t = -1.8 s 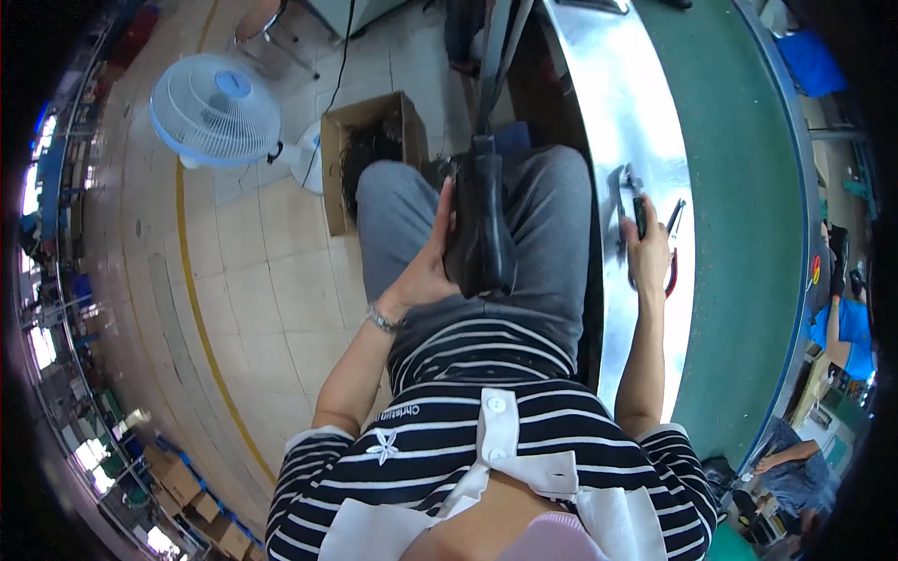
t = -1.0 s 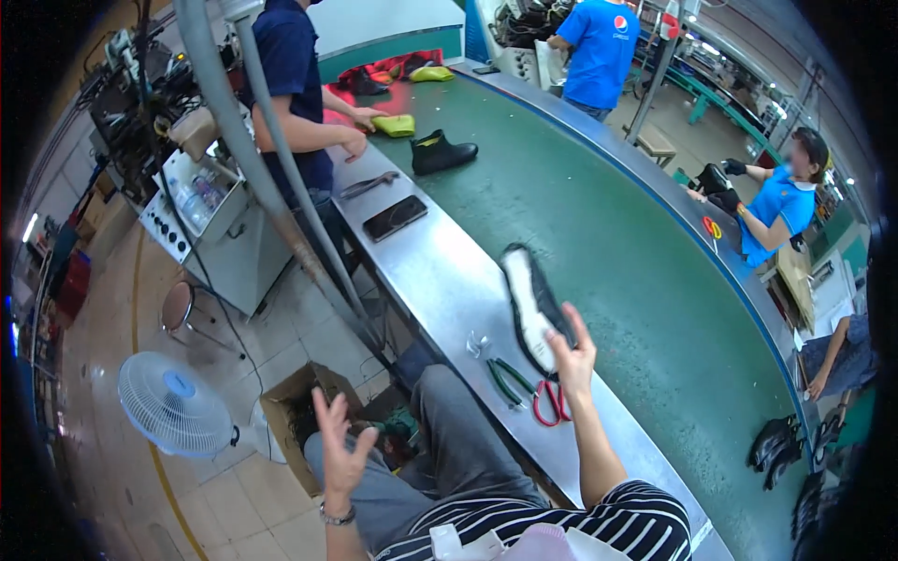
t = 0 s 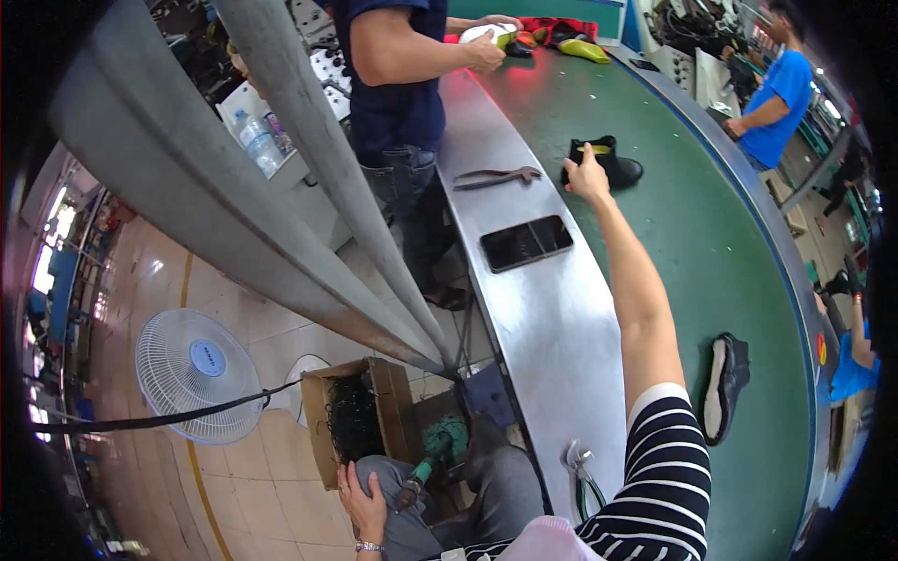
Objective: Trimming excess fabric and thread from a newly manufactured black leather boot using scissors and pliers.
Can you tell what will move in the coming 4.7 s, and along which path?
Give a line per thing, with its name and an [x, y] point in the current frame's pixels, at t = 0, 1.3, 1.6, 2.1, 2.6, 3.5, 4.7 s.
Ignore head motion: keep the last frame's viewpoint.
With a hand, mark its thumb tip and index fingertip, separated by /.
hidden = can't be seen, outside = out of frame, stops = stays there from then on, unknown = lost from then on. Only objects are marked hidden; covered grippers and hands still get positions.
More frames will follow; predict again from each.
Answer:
black leather ankle boot: [605, 165] hidden outside outside outside outside outside
green-handled pliers: [584, 480] [584, 480] [584, 480] [584, 480] [591, 459] [420, 544] [386, 522]
right hand: [564, 162]/[588, 146] outside outside [503, 508]/[505, 475] [592, 467]/[608, 443] [420, 553]/[418, 511] [422, 527]/[376, 496]

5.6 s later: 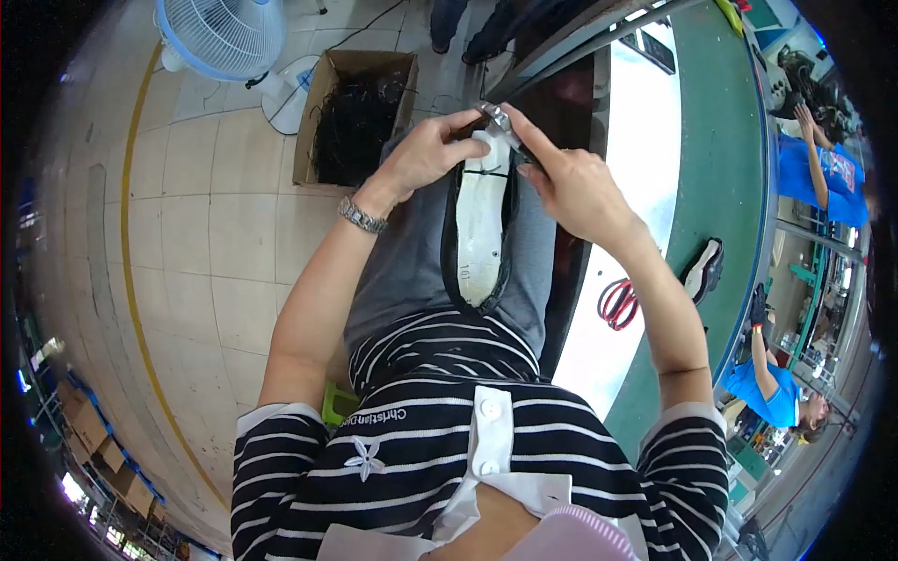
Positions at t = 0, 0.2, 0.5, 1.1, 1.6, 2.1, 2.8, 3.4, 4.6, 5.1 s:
black leather ankle boot: [480, 219] [481, 215] [473, 211] [477, 230] [480, 237] [474, 258] [477, 248] [431, 194] [482, 209] [467, 209]
green-handled pliers: [516, 140] [543, 135] [609, 200] [540, 281] [535, 321] [535, 331] [543, 332] [628, 226] [617, 220] [617, 220]
red-handled scissors: [620, 299] [620, 299] [620, 299] [620, 299] [620, 299] [620, 299] [620, 299] [620, 299] [527, 268] [621, 278]
thin black tie string: [485, 173] [489, 170] [481, 172] hidden hidden hidden hidden [432, 207] [481, 164] [478, 170]
left hand: [488, 151]/[493, 122] [492, 180]/[473, 139] [493, 221]/[490, 185] [511, 210]/[504, 194] [517, 225]/[503, 205] [515, 246]/[496, 229] [510, 241]/[496, 197] [422, 205]/[431, 175] [478, 188]/[448, 157] [471, 162]/[472, 150]
right hand: [531, 167]/[511, 106] [532, 153]/[531, 88] [558, 177]/[594, 113] [528, 300]/[552, 238] [522, 308]/[510, 328] [506, 330]/[535, 347] [513, 319]/[546, 349] [615, 220]/[633, 203] [542, 264]/[509, 297] [602, 280]/[597, 286]

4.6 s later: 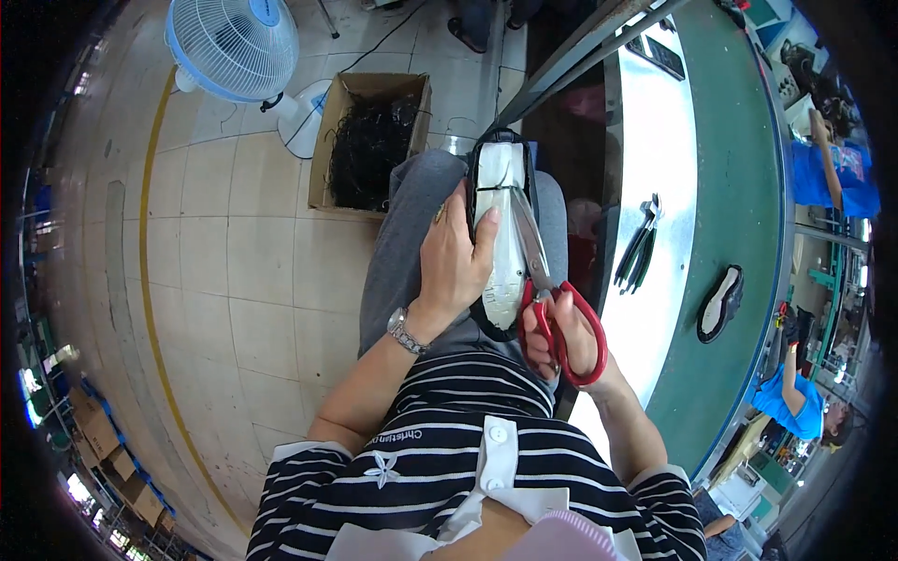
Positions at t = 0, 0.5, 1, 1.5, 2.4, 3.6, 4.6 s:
black leather ankle boot: [501, 236] [486, 235] [473, 229] [542, 195] [551, 177] [551, 178] [558, 174]
green-handled pliers: [640, 243] [640, 243] [640, 243] [654, 246] [633, 216] [651, 190] [625, 181]
red-handled scissors: [549, 297] [646, 301] [653, 310] [660, 314] stops
left hand: [496, 214]/[464, 182] [487, 186]/[487, 173] [361, 123]/[345, 90] [592, 214]/[595, 173] [561, 209]/[587, 154] [572, 204]/[585, 165] [555, 186]/[574, 137]
right hand: [565, 292]/[531, 327] [627, 304]/[621, 311] [656, 274]/[675, 269] [652, 239]/[643, 234] [604, 239]/[612, 195] [630, 201]/[645, 164] [615, 217]/[616, 144]

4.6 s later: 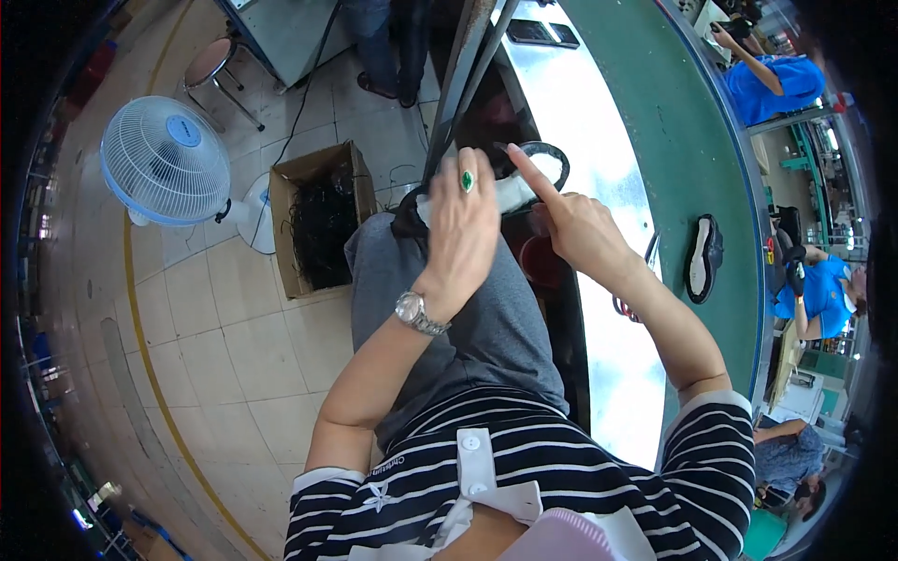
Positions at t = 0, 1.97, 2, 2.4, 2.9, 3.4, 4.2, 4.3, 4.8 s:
black leather ankle boot: [485, 192] [480, 244] [462, 255] [425, 270] [440, 274] [442, 276] [442, 269] [443, 271] [449, 265]
green-handled pliers: [533, 180] [531, 230] [523, 235] [450, 284] [460, 298] [388, 224] [421, 247] [414, 267] [480, 311]
left hand: [484, 207]/[480, 154] [450, 275]/[398, 202] [454, 287]/[389, 219] [379, 282]/[377, 293] [400, 278]/[416, 251] [424, 256]/[427, 218] [436, 278]/[423, 227] [437, 287]/[424, 234] [380, 286]/[435, 261]
right hand: [551, 212]/[521, 144] [535, 242]/[531, 168] [529, 263]/[527, 188] [466, 311]/[439, 252] [491, 319]/[439, 275] [433, 244]/[365, 194] [451, 259]/[401, 222] [447, 283]/[398, 239] [516, 306]/[426, 320]

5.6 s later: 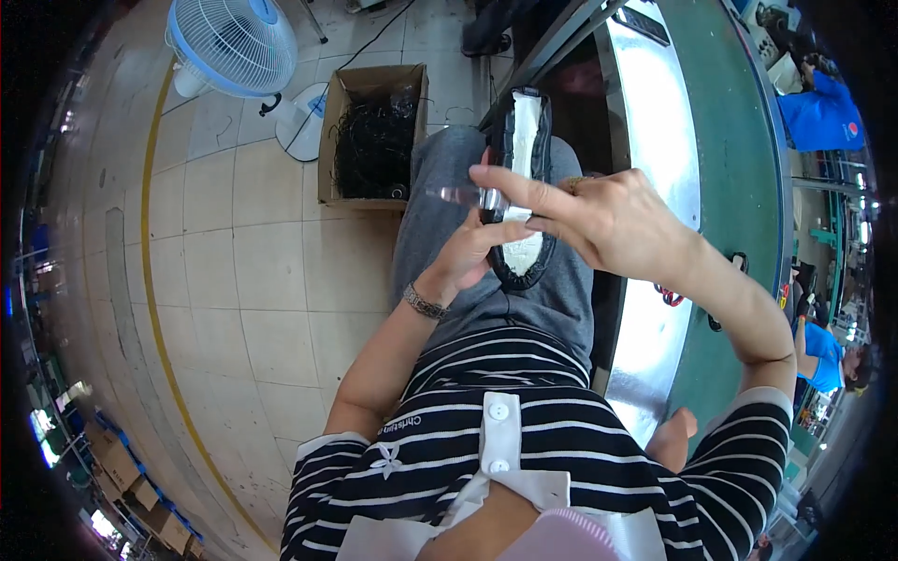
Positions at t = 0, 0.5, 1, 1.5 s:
green-handled pliers: [512, 201] [523, 185] [530, 258] [523, 142]
left hand: [521, 223]/[491, 165] [485, 212]/[491, 185] [517, 277]/[526, 242] [531, 266]/[529, 220]
right hand: [559, 217]/[490, 169] [544, 207]/[505, 154] [550, 282]/[490, 243] [556, 186]/[509, 132]

